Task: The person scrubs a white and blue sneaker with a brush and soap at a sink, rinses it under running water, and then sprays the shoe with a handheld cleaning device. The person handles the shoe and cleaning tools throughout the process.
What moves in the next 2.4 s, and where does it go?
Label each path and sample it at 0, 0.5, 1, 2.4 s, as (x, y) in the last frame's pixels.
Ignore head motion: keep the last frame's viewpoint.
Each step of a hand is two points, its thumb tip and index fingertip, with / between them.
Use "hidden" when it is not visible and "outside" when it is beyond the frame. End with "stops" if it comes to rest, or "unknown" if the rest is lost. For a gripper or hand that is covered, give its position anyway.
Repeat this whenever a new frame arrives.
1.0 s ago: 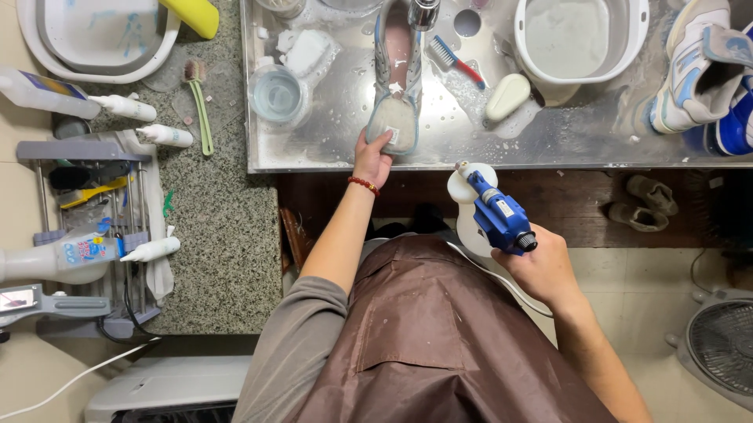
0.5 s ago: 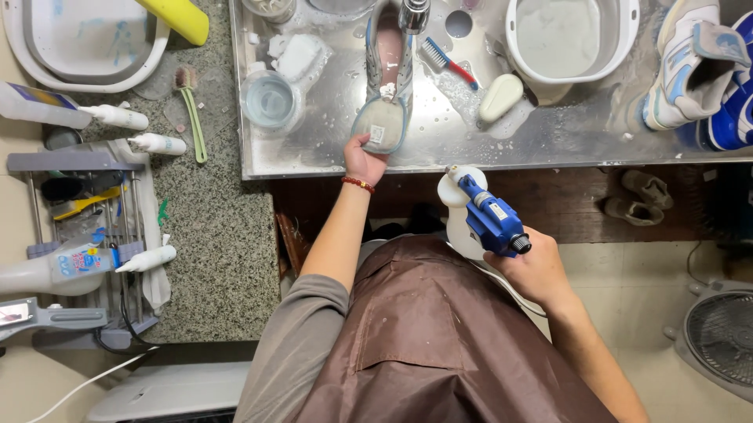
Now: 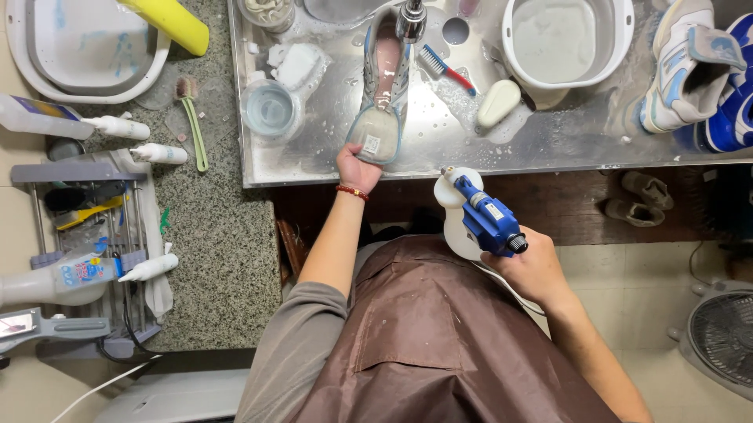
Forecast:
blue spray gun with white bottle: (484, 219) (473, 211) (470, 208) (480, 208)
right hand: (486, 257)/(492, 238) (477, 252)/(477, 229) (474, 247)/(477, 226) (480, 246)/(488, 230)

